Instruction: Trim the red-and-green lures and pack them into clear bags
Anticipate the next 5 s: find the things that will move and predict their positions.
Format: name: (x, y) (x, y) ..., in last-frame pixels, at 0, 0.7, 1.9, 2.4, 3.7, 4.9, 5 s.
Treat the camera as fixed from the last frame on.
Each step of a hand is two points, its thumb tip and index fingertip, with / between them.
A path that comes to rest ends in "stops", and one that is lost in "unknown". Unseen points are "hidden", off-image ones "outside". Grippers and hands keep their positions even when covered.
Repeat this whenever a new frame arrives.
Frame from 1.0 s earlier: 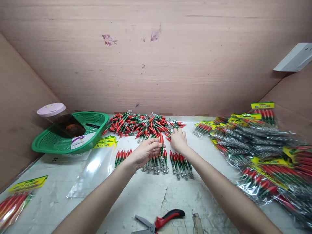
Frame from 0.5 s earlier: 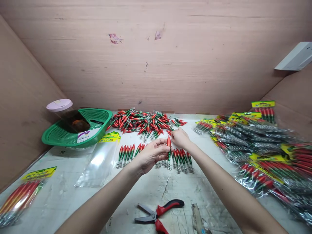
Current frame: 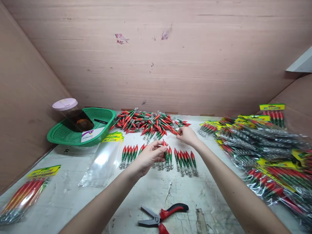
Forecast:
red-and-green lure: (166, 153) (177, 161) (197, 162) stops
red-and-green lure: (175, 133) (184, 161) (201, 165) (204, 163) stops
red-and-green lure: hidden hidden (180, 131) (179, 130) (171, 150) (182, 172) (181, 172)
red-and-green lure: (184, 124) (184, 124) (184, 124) (184, 124) (190, 124) (191, 175) (190, 175)
left hand: (170, 147)/(165, 146) (183, 156)/(178, 155) (184, 136)/(183, 133) (178, 132)/(177, 129) (172, 145)/(167, 140) (187, 167)/(185, 159) (185, 167)/(183, 159)
right hand: (172, 133)/(173, 132) (183, 158)/(183, 156) (196, 155)/(197, 157) (190, 131)/(191, 129) (197, 117)/(197, 114) (189, 166)/(186, 162) (190, 164)/(186, 160)

